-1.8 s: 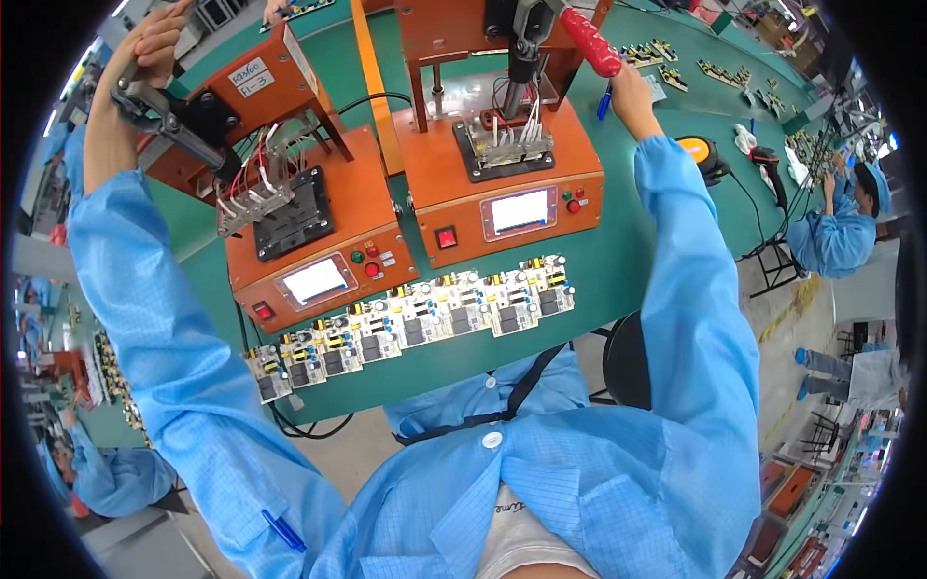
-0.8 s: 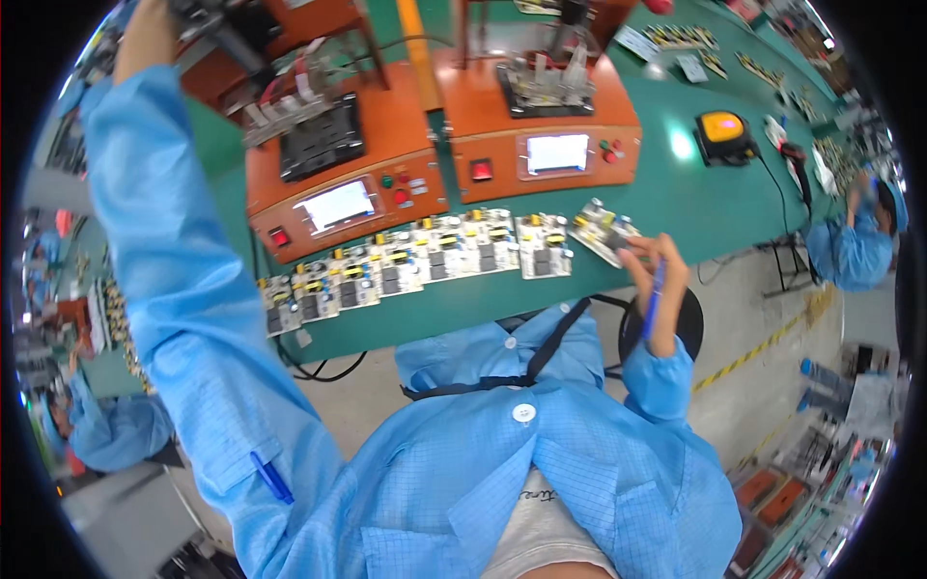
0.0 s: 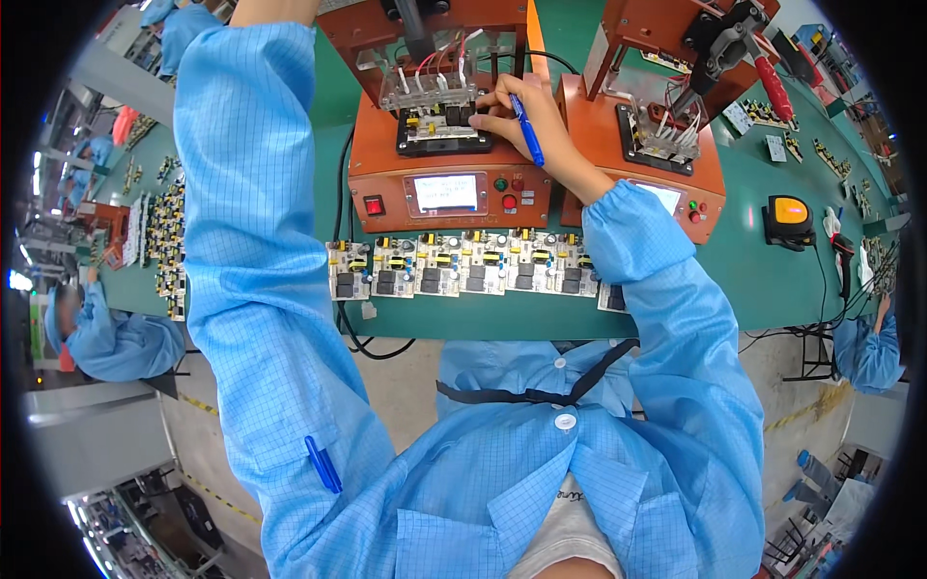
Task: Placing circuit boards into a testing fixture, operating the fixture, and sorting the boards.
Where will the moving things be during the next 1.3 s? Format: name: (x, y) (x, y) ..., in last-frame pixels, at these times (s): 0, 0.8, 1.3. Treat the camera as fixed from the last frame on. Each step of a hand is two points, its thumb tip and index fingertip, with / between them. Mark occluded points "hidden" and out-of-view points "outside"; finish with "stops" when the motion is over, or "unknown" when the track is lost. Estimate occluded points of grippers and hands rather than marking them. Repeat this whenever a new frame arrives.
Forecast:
blue pen: (527, 130) (728, 216) (740, 200)
red-handled fixture lever: (772, 87) (787, 99) hidden
circuit board: (659, 142) (659, 142) (685, 149)
left hand: outside (795, 89)/(797, 63) outside
right hand: (478, 117)/(515, 111) (697, 169)/(722, 187) (701, 162)/(735, 169)

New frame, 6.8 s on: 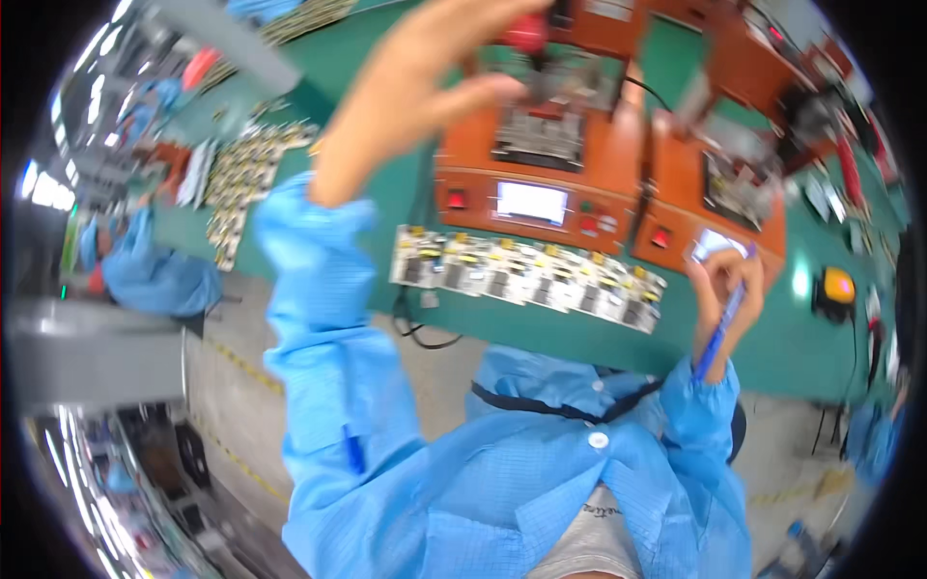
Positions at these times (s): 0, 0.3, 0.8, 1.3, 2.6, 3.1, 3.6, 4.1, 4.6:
blue pen: (720, 330) (708, 362) (471, 306) (603, 343) (603, 185) (707, 326) (795, 197) (663, 361) (668, 355)
red-handled fixture lever: (527, 32) (527, 32) (527, 32) hidden hidden outside outside stops
circuit board: (539, 138) (539, 138) (539, 138) (539, 138) (539, 138) (680, 220) hidden hidden hidden
circuit board: (640, 300) (640, 300) (640, 300) (671, 308) hidden (667, 304) stops
circuit board: (597, 287) (597, 287) (597, 287) (630, 298) (638, 295) stops
circuit board: (550, 278) (550, 278) (550, 278) (590, 291) (597, 287) stops
circuit board: (507, 271) (507, 271) (528, 268) (549, 285) (554, 278) stops
circuit board: (463, 263) (463, 263) (476, 261) (504, 278) (508, 270) stops
circuit board: (417, 258) (417, 258) (428, 261) (464, 270) (456, 265) stops
left hand: (494, 62)/(499, 10) (352, 201)/(339, 170) (434, 294)/(434, 244) (488, 320)/(485, 254) unknown
right hand: (693, 261)/(728, 283) (687, 306)/(710, 323) (464, 304)/(469, 278) (576, 338)/(604, 321) (575, 165)/(612, 156) (689, 255)/(719, 231) (810, 181)/(812, 174) (653, 336)/(676, 346) (665, 329)/(686, 334)

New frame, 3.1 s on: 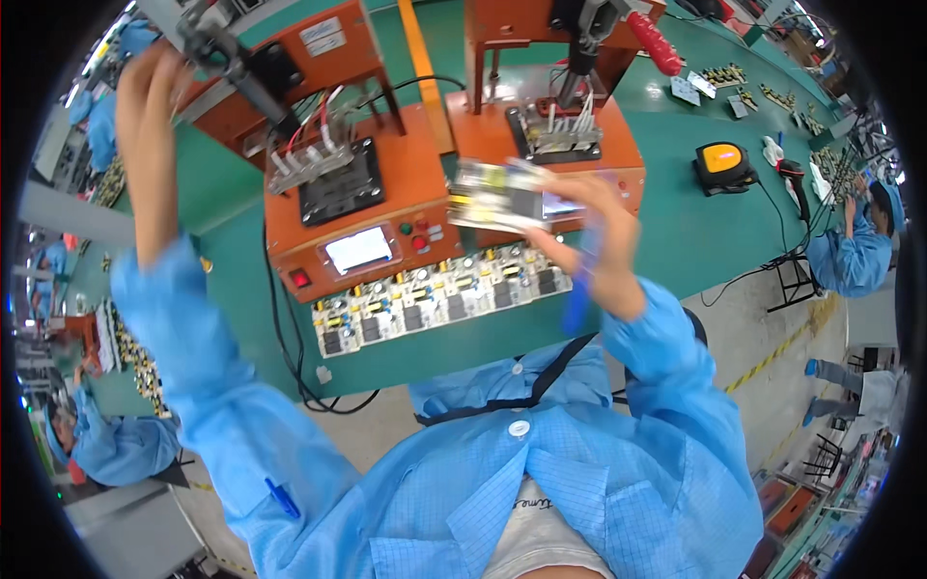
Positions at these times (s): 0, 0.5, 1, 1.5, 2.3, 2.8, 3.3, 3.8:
blue pen: (582, 278) (651, 107) (567, 324) (571, 316) (435, 160) (428, 152) (418, 168) (713, 226)
red-handled fixture lever: (196, 32) (236, 120) stops
circuit board: (547, 269) (547, 269) (551, 268) (557, 264) (366, 170) (358, 168) (356, 176) hidden
left hand: (184, 58)/(179, 51) (310, 312)/(304, 303) (309, 334)/(306, 325) (330, 331)/(327, 321) (151, 119)/(162, 101) outside outside (503, 61)/(515, 10)
right hand: (535, 220)/(553, 183) (661, 84)/(660, 77) (547, 305)/(573, 304) (556, 293)/(578, 289) (392, 159)/(420, 136) (377, 158)/(409, 135) (379, 166)/(404, 146) (685, 160)/(701, 191)

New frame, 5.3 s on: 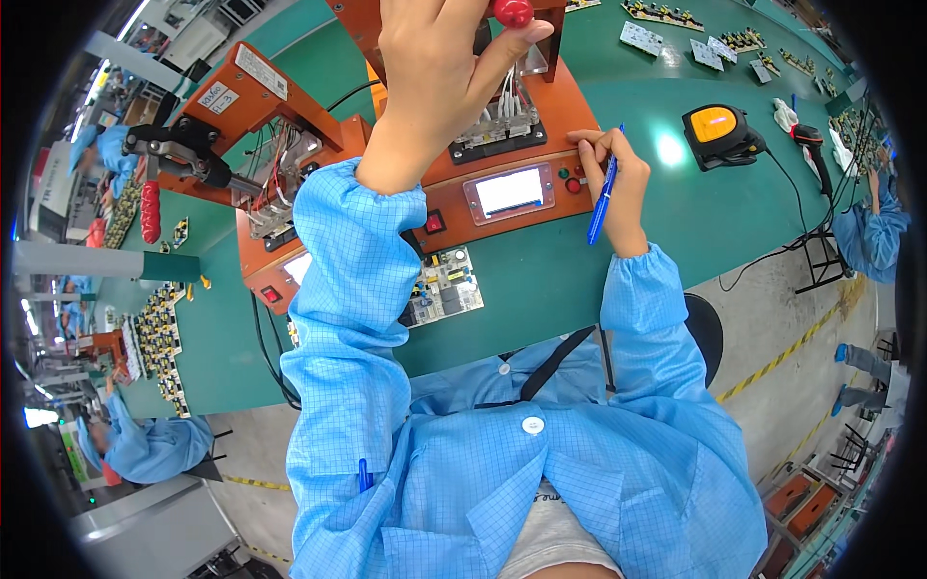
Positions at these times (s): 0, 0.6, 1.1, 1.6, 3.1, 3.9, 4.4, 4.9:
blue pen: (603, 195) (577, 165) (649, 203) (715, 241) (632, 284) (698, 166) (668, 214) (686, 189)
red-handled fixture lever: (510, 12) hidden hidden hidden hidden hidden (448, 6) (448, 6)
circuit board: (495, 130) (495, 130) (598, 127) (650, 192) (650, 192) (650, 192) (662, 171) (675, 151)
circuit board: (456, 282) (456, 282) (456, 282) (456, 282) (542, 227) (493, 123) stops
right hand: (585, 139)/(603, 158) (538, 130)/(578, 131) (604, 156)/(648, 165) (701, 198)/(693, 221) (570, 260)/(606, 252) (651, 118)/(657, 137) (653, 193)/(677, 199) (672, 171)/(695, 180)

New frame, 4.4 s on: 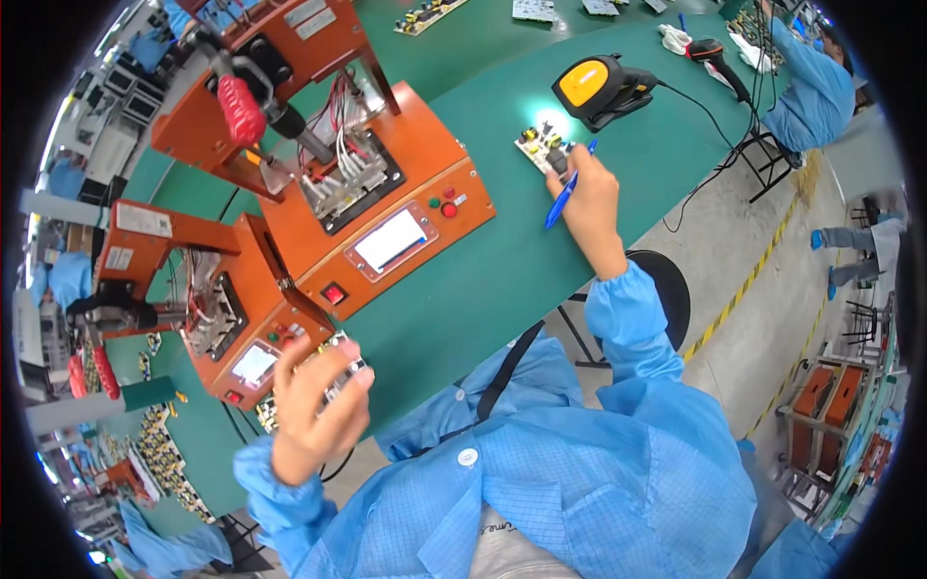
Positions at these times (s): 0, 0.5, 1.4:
blue pen: (568, 190) (580, 155) (408, 358)
circuit board: (546, 149) (555, 122) hidden
left hand: (350, 390)/(365, 373) (382, 408)/(383, 397) (301, 417)/(271, 416)
right hand: (546, 174)/(572, 171) (561, 143)/(587, 143) (392, 370)/(395, 349)

